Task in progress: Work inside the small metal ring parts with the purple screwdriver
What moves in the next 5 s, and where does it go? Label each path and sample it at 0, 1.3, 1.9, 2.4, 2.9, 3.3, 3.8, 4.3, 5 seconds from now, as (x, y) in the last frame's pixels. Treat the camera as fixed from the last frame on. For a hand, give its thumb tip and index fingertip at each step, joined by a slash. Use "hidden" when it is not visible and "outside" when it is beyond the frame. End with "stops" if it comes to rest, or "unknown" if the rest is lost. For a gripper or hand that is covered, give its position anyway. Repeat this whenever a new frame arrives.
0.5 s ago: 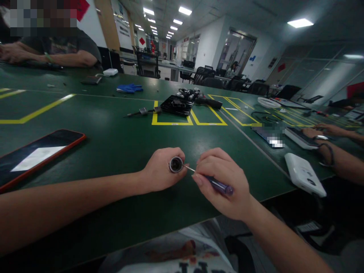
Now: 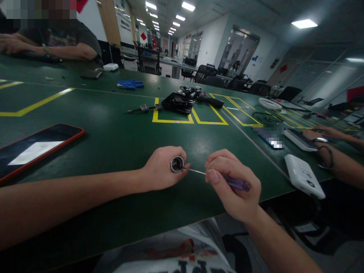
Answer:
purple screwdriver: (224, 179) (216, 175) (219, 178) (221, 185) (223, 188) (219, 194) (219, 178) (223, 175) (216, 182)
left hand: (187, 165)/(180, 166) (189, 168)/(182, 169) (189, 168)/(182, 169) (190, 169)/(183, 171) (190, 169)/(183, 170) (190, 168)/(183, 169) (188, 166)/(181, 165) (188, 167)/(182, 166) (192, 172)/(185, 170)
right hand: (209, 176)/(209, 186) (216, 165)/(210, 175) (220, 170)/(213, 181) (212, 179)/(208, 191) (214, 180)/(209, 192) (208, 188)/(205, 196) (206, 174)/(205, 184) (204, 170)/(208, 180) (203, 186)/(201, 189)

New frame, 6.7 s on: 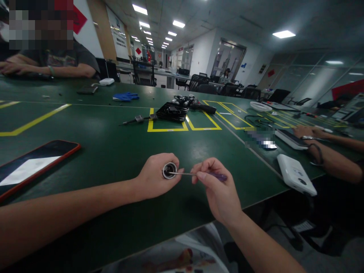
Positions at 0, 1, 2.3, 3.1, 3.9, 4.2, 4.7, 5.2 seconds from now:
small metal ring cylinder: (169, 171) (165, 166) (166, 167) (164, 166) (164, 163) (166, 164) stops
purple screwdriver: (204, 174) (170, 135) (170, 131) (174, 134) (169, 138) (170, 140) (179, 138) (177, 142)
right hand: (199, 175)/(205, 174) (157, 142)/(166, 144) (155, 139)/(165, 141) (164, 138)/(168, 138) (163, 145)/(165, 143) (163, 145)/(167, 144) (170, 143)/(175, 143) (169, 149)/(170, 148)

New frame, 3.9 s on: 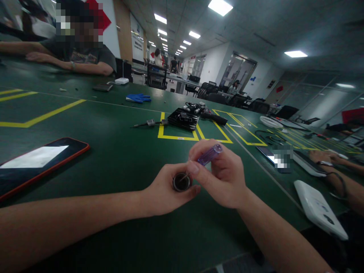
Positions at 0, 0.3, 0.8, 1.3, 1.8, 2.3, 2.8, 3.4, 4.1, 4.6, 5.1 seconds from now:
purple screwdriver: (201, 161) (202, 162) (213, 162) (208, 165) (209, 165) (210, 165) (210, 165) (207, 166) (220, 184) (222, 195) (221, 196)
left hand: (200, 190)/(191, 187) (199, 188)/(190, 186) (196, 186)/(190, 186) (195, 185)/(191, 184) (195, 184)/(189, 184) (195, 185)/(189, 185) (195, 185)/(189, 184) (194, 185)/(189, 184) (195, 183)/(188, 183) (192, 180)/(186, 182) (193, 180)/(187, 182)
right hand: (193, 168)/(197, 166) (193, 168)/(198, 168) (202, 167)/(207, 168) (197, 172)/(201, 172) (198, 171)/(203, 170) (199, 171)/(203, 170) (199, 172)/(204, 171) (198, 172)/(202, 172) (209, 189)/(210, 187) (213, 199)/(215, 194) (219, 197)/(217, 194)

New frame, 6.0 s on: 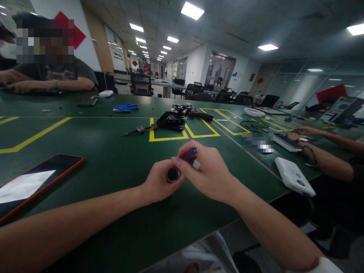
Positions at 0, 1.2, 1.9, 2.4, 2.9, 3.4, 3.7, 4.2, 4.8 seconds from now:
small metal ring cylinder: (173, 174) (170, 169) (170, 168) (171, 172) (174, 177) (173, 174) (173, 174) (176, 182) (179, 187)
purple screwdriver: (185, 159) (181, 146) (192, 170) (200, 165) (204, 169) (201, 185) (204, 181) (208, 177) (208, 175)
left hand: (185, 176)/(181, 175) (184, 169)/(177, 171) (185, 171)/(177, 172) (186, 173)/(179, 174) (186, 177)/(180, 178) (188, 177)/(180, 178) (189, 177)/(181, 177) (187, 181)/(181, 183) (187, 184)/(183, 185)
right hand: (175, 162)/(179, 161) (172, 152)/(175, 153) (185, 176)/(183, 175) (193, 170)/(194, 166) (197, 173)/(199, 170) (192, 193)/(190, 188) (197, 189)/(197, 184) (200, 180)/(203, 177) (207, 170)/(209, 173)

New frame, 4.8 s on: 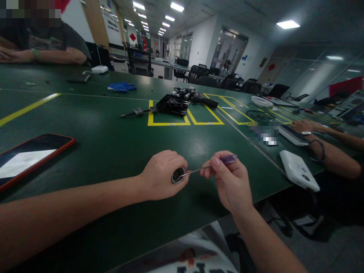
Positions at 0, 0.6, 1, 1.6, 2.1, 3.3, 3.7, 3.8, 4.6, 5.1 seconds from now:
small metal ring cylinder: (178, 175) (178, 174) (178, 174) (176, 168) (176, 170) (172, 161) (171, 159) (171, 158) (172, 159) (158, 145)
purple screwdriver: (213, 165) (215, 170) (212, 167) (211, 173) (217, 182) (206, 178) (202, 181) (201, 181) (217, 175) (186, 118)
left hand: (188, 173)/(183, 173) (187, 172)/(183, 173) (187, 173)/(183, 174) (186, 167)/(181, 169) (188, 168)/(181, 170) (184, 161)/(178, 164) (184, 159)/(178, 162) (184, 159)/(178, 161) (185, 160)/(177, 162) (170, 144)/(165, 146)
right hand: (212, 160)/(214, 163) (215, 167)/(215, 168) (211, 160)/(212, 167) (213, 166)/(213, 172) (216, 182)/(218, 182) (202, 181)/(205, 179) (197, 183)/(200, 182) (196, 184)/(198, 183) (206, 175)/(210, 177) (187, 110)/(190, 118)

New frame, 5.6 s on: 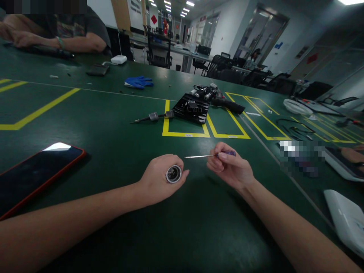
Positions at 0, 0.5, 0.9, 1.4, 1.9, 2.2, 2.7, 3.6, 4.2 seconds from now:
small metal ring cylinder: (173, 174) (174, 178) (177, 184) stops
purple screwdriver: (214, 155) (226, 175) (221, 208) (214, 214) (215, 211) (215, 215) (214, 213) (214, 212) (217, 210)
left hand: (187, 172)/(181, 173) (187, 179)/(181, 180) (187, 181)/(180, 185) (186, 182)/(181, 186) stops
right hand: (221, 155)/(221, 154) (222, 170)/(227, 177) (204, 211)/(211, 218) (200, 216)/(206, 223) (202, 211)/(205, 217) (202, 215)/(207, 224) (201, 215)/(204, 224) (204, 215)/(206, 222) (204, 213)/(207, 220)

